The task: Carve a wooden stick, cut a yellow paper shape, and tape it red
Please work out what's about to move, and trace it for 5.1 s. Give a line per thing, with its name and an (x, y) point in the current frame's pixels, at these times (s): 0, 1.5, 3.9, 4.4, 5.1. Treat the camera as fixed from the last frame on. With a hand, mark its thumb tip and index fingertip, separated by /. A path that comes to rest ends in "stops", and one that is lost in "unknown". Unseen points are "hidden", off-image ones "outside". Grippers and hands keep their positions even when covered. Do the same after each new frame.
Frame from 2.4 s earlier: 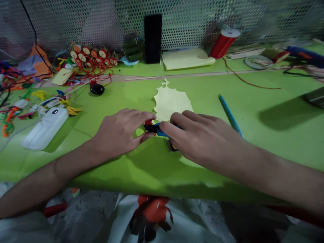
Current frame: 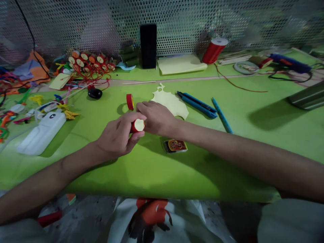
wooden tube with red tape: (136, 126) (141, 148) (142, 117) stops
red tape roll: (130, 102) (149, 75) stops
blue hot glue gun: (290, 63) (290, 63) (290, 63) (310, 42) outside
left hand: (143, 132)/(146, 118) (155, 148)/(142, 148) (139, 126)/(143, 121) stops
right hand: (136, 120)/(135, 112) (170, 72)/(172, 67) (286, 62)/(299, 59) (304, 43)/(320, 40) (304, 17)/outside

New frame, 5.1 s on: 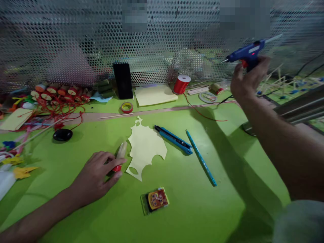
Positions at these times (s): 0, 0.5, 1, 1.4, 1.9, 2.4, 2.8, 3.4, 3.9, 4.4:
wooden tube with red tape: (120, 156) (121, 156) (130, 169) (127, 166) (120, 171) (123, 169) (132, 174) (132, 176) (135, 180) (135, 181)
blue hot glue gun: (247, 54) (238, 66) (223, 96) (195, 115) (202, 115) (198, 116) (182, 127) (164, 138) (164, 145) (164, 143)
left hand: (117, 169)/(123, 161) (119, 171)/(124, 162) (129, 187)/(131, 175) (126, 183)/(122, 153) (124, 184)/(122, 159) (129, 179)/(127, 152) (144, 186)/(136, 154) (137, 193)/(133, 163) (137, 196)/(135, 163) (136, 196)/(135, 167)
right hand: (237, 69)/(252, 58) (220, 89)/(247, 73) (202, 121)/(223, 105) (179, 138)/(196, 119) (186, 136)/(201, 121) (184, 138)/(200, 122) (176, 144)/(188, 126) (163, 155)/(168, 139) (163, 160)/(166, 147) (165, 158)/(166, 144)

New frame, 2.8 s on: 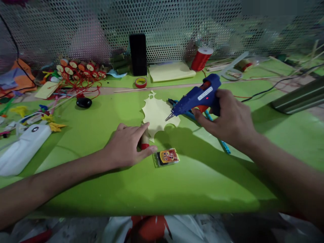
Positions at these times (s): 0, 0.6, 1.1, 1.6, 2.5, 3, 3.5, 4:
blue hot glue gun: (198, 99) (176, 111) (176, 117) (176, 116) (176, 115) (176, 115) (176, 116) (180, 115)
left hand: (156, 147)/(149, 124) (149, 152)/(146, 130) (149, 156)/(148, 128) stops
right hand: (191, 111)/(206, 94) (176, 121)/(182, 108) (176, 125)/(180, 115) (178, 124)/(180, 114) (182, 123)/(181, 114) (182, 124)/(182, 113) (183, 123)/(182, 114) (175, 127)/(184, 114)

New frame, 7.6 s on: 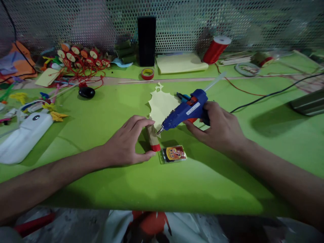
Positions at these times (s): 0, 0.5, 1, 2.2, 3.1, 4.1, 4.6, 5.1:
right hand: (183, 121)/(193, 110) (183, 122)/(193, 111) (183, 120)/(192, 111) (190, 119)/(194, 113) (194, 118)/(194, 111) (193, 119)/(195, 113) (184, 122)/(197, 113) (186, 122)/(198, 112)

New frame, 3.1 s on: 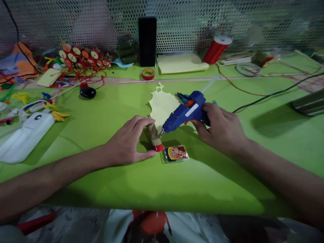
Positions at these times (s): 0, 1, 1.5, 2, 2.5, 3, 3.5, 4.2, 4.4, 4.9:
blue hot glue gun: (187, 112) (190, 110) (191, 111) (191, 110) (189, 111) (188, 111) (188, 111) (205, 88) (209, 84) (207, 85)
right hand: (195, 117)/(194, 110) (194, 119)/(196, 113) (185, 122)/(197, 113) (186, 122)/(198, 112) (182, 122)/(196, 114) (184, 123)/(200, 115) (184, 121)/(198, 115) (201, 100)/(213, 86) (210, 91)/(215, 84) (204, 92)/(213, 82)

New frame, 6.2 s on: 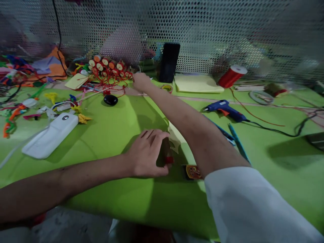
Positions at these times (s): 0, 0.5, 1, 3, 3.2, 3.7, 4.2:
small yellow and red printed case: (193, 172) (193, 172) (193, 172) (193, 172) (194, 170) (234, 146) (234, 143)

